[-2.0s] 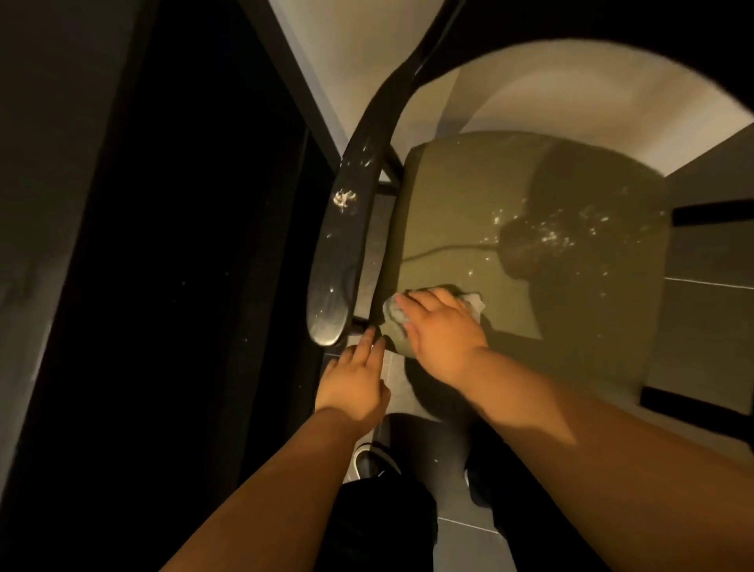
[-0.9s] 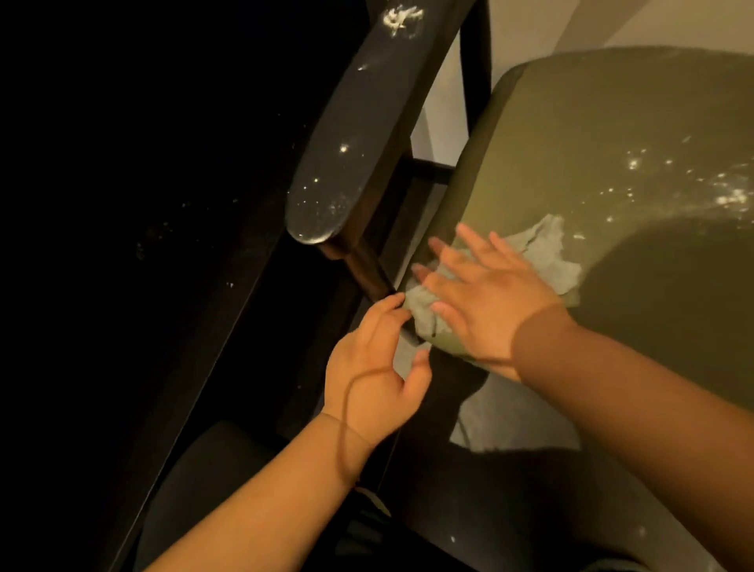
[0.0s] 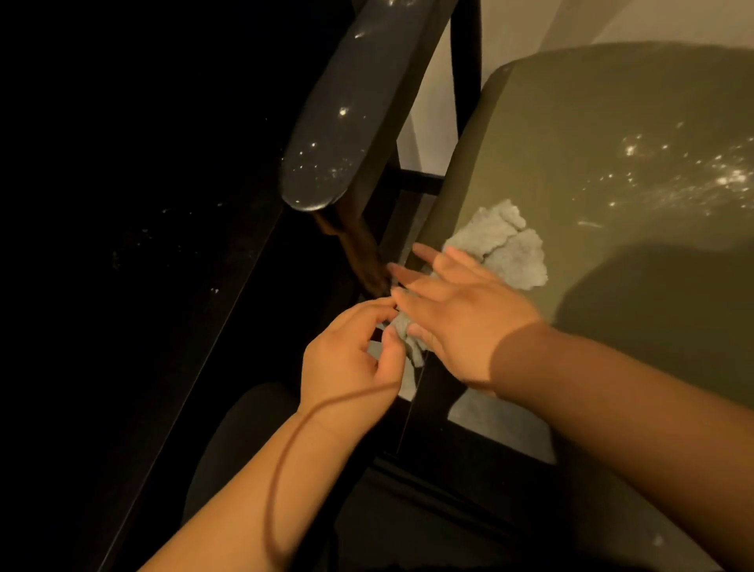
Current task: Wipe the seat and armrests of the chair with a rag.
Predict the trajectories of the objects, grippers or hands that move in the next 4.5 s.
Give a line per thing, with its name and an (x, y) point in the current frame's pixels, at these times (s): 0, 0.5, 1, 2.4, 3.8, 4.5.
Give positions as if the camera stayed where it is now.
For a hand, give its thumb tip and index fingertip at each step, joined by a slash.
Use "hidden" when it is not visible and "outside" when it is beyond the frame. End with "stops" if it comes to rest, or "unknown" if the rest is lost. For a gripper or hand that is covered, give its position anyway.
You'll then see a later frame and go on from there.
grey rag: (477, 259) (495, 266) (525, 274) (597, 276) (630, 287) (643, 287)
left hand: (394, 328)/(403, 311) (415, 336)/(401, 288) (452, 301)/(447, 267) (486, 285)/(484, 230) (531, 280)/(508, 223) (551, 275)/(533, 220)
right hand: (416, 326)/(401, 293) (431, 321)/(416, 267) (470, 347)/(451, 301) (513, 337)/(520, 261) (583, 326)/(567, 255) (613, 331)/(600, 302)

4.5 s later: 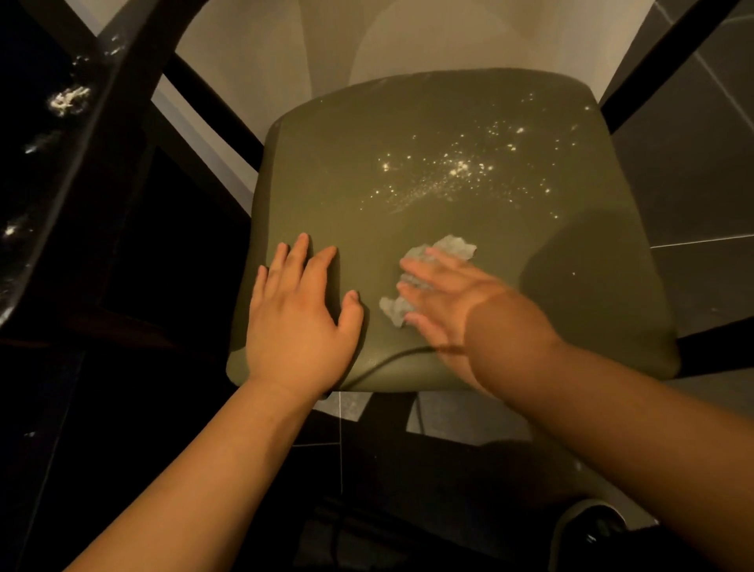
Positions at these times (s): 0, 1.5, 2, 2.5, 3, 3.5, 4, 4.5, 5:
grey rag: (424, 274) (514, 268) (544, 267) (580, 266) (565, 258) (579, 252) (528, 244) (384, 285) (376, 295)
left hand: (352, 290)/(328, 247) (366, 298)/(369, 274) (417, 306)/(410, 262) (418, 304)/(409, 259) (419, 304)/(410, 259) (426, 295)/(412, 238) (349, 260)/(314, 222) (326, 282)/(294, 231) (313, 278)/(292, 236)
right hand: (411, 320)/(406, 296) (499, 292)/(497, 274) (531, 288)/(530, 270) (560, 271)/(570, 247) (547, 268)/(557, 222) (585, 240)/(592, 206) (500, 251)/(512, 204) (366, 330)/(354, 249) (365, 256)/(370, 256)

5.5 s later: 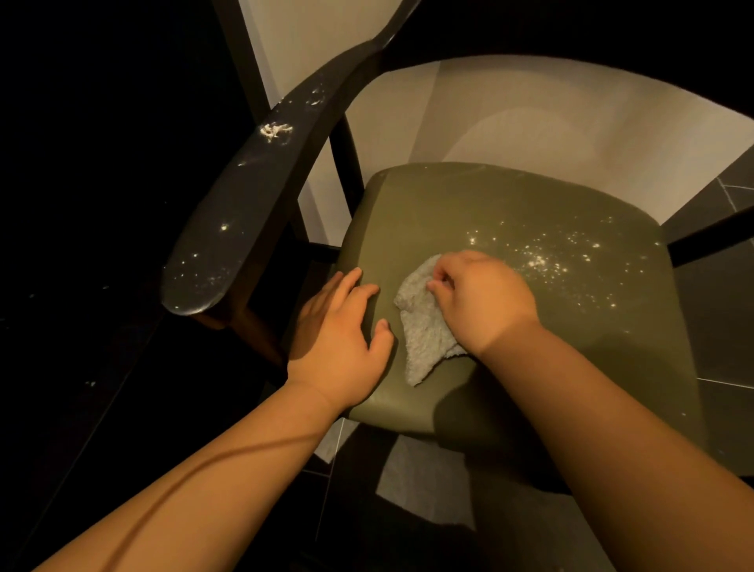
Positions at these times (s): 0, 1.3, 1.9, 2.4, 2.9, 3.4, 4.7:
grey rag: (425, 316) (418, 259) (405, 266) (383, 257) (381, 267) (397, 284) (445, 270)
left hand: (382, 321)/(373, 289) (375, 311)/(350, 258) (362, 309)/(341, 261) (367, 312)/(343, 257) (373, 313)/(349, 258) (383, 313)/(361, 257) (418, 276)/(406, 233)
right hand: (433, 280)/(438, 285) (419, 268)/(403, 237) (401, 257)/(406, 252) (371, 247)/(381, 237) (374, 255)/(382, 241) (390, 276)/(395, 254) (445, 271)/(447, 260)

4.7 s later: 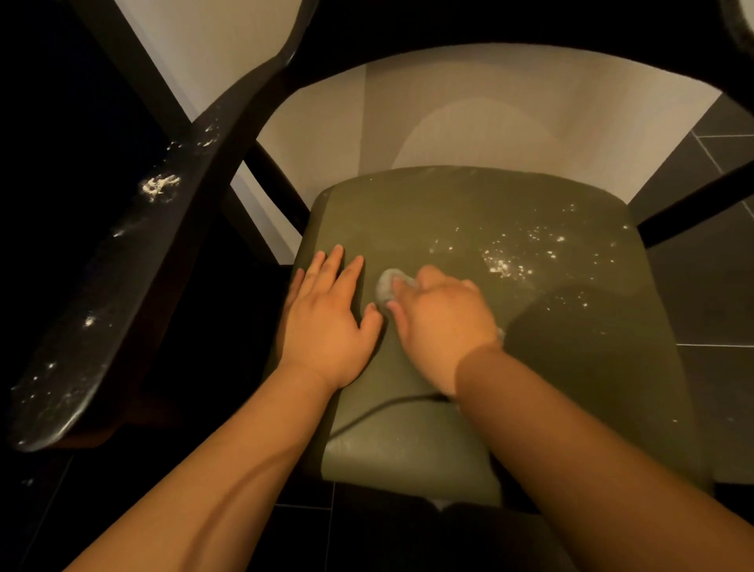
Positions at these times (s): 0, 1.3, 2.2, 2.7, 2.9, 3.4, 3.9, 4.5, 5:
grey rag: (401, 292) (482, 279) (533, 295) (524, 294) (589, 300) (597, 301) (628, 302) (493, 272) (457, 234)
left hand: (372, 303)/(356, 257) (418, 292)/(401, 246) (421, 289)/(403, 245) (420, 288)/(402, 244) (420, 288)/(402, 246) (506, 337)/(482, 280) (503, 345)/(485, 288) (381, 304)/(356, 256) (363, 267)/(338, 232)
right hand: (399, 295)/(403, 279) (484, 282)/(488, 267) (530, 319)/(542, 294) (533, 296)/(530, 283) (600, 311)/(583, 299) (613, 308)/(608, 304) (638, 325)/(641, 296) (503, 277)/(505, 260) (462, 225)/(459, 229)

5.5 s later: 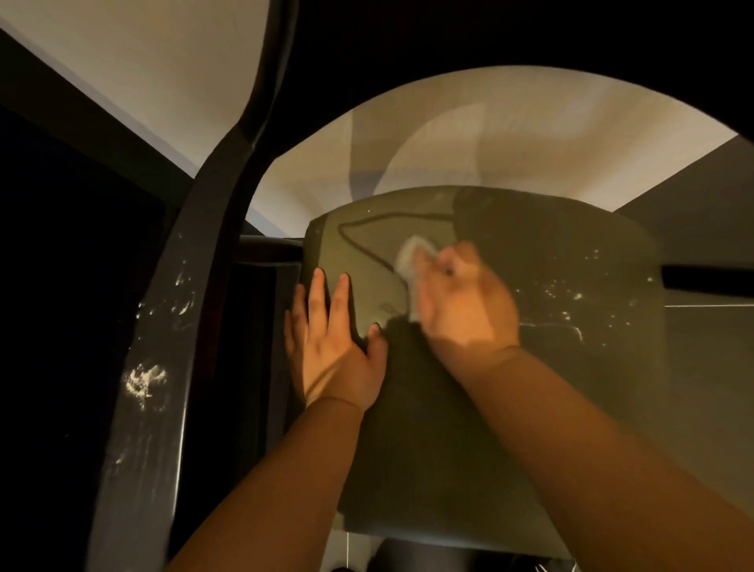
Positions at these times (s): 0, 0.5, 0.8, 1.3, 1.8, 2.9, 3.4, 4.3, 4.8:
grey rag: (415, 267) (375, 266) (411, 233) (388, 225) (341, 211) (347, 226) (398, 219) (461, 226) (461, 269)
left hand: (371, 327)/(338, 276) (371, 329)/(338, 279) (371, 327)/(315, 278) (372, 327)/(317, 279) (371, 329)/(318, 279) (370, 328)/(318, 280) (370, 327)/(317, 280) (369, 326)/(326, 277) (370, 326)/(328, 278)
right hand: (415, 274)/(423, 273) (382, 278)/(386, 254) (429, 235)/(423, 219) (388, 232)/(398, 216) (339, 229)/(337, 228) (347, 243)/(356, 228) (405, 232)/(411, 215) (461, 241)/(466, 217) (466, 293)/(467, 266)

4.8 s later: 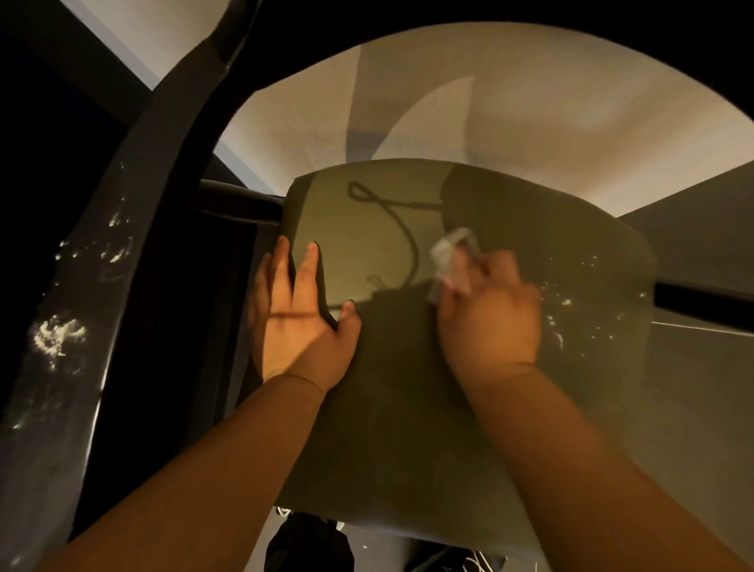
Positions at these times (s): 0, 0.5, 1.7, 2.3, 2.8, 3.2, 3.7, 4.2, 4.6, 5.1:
grey rag: (451, 257) (525, 276) (553, 327) (611, 372) (616, 407) (601, 375) (610, 299) (598, 271) (615, 221) (544, 209)
left hand: (345, 304)/(306, 245) (344, 304)/(314, 245) (455, 311)/(450, 249) (454, 311)/(448, 249) (454, 310)/(450, 249) (457, 311)/(451, 250) (456, 312)/(449, 250) (454, 315)/(446, 251) (475, 286)/(465, 217) (452, 236)/(442, 173)
right hand: (452, 283)/(458, 254) (517, 306)/(535, 275) (545, 356)/(561, 331) (598, 385)/(619, 373) (602, 414)/(622, 411) (589, 386)/(621, 373) (598, 306)/(628, 296) (587, 281)/(615, 270) (605, 222)/(623, 228) (536, 221)/(557, 209)

